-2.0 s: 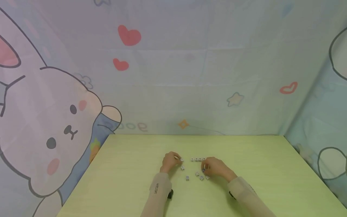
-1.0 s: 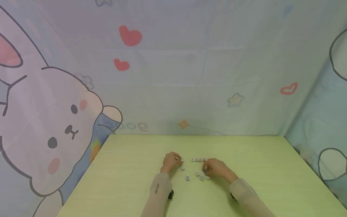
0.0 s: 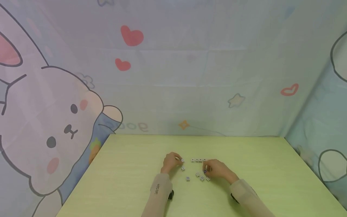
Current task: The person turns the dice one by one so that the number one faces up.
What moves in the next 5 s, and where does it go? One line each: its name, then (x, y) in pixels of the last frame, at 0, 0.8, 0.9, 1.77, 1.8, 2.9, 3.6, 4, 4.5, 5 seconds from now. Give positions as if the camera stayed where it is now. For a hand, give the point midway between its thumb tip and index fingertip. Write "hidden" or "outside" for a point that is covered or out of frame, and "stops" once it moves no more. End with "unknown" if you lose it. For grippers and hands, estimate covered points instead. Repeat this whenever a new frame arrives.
blue die: (205, 172) (206, 172) (206, 172) (205, 172) (205, 171) (205, 171) (204, 171) (204, 171) (202, 171) (208, 165)

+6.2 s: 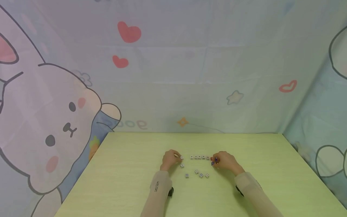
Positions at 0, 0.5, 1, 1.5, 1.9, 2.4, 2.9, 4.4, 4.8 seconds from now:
right hand: (209, 161) (207, 164) (203, 171) (202, 171) (202, 172) stops

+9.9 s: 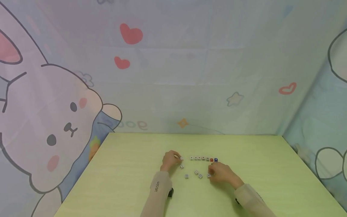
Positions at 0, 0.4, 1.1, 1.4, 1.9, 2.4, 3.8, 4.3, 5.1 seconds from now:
white die: (209, 175) (209, 175) (211, 170) (211, 164) stops
right hand: (207, 172) (207, 171) (209, 167) (208, 162) (206, 161) (206, 160) (215, 162) stops

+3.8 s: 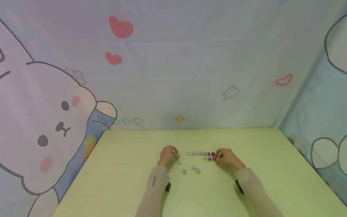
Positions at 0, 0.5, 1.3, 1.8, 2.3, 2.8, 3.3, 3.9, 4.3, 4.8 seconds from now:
white die: (179, 154) (179, 153) (178, 154) (176, 154) (181, 153) (198, 157) (202, 159) stops
left hand: (177, 152) (177, 152) (176, 152) (176, 152) (180, 151) (196, 154) (199, 155) (193, 151) (180, 153) (179, 157)

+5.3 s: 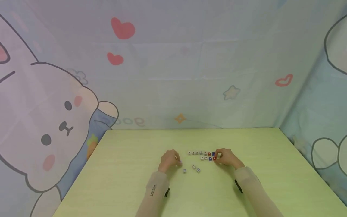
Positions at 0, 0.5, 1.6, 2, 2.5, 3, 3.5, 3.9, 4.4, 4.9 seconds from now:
white die: (181, 162) (180, 162) (180, 160) (180, 160) (180, 160) (189, 156) (198, 158) stops
left hand: (179, 159) (179, 160) (179, 158) (179, 157) (180, 157) (187, 154) (196, 156) (193, 154) (183, 162) (182, 168)

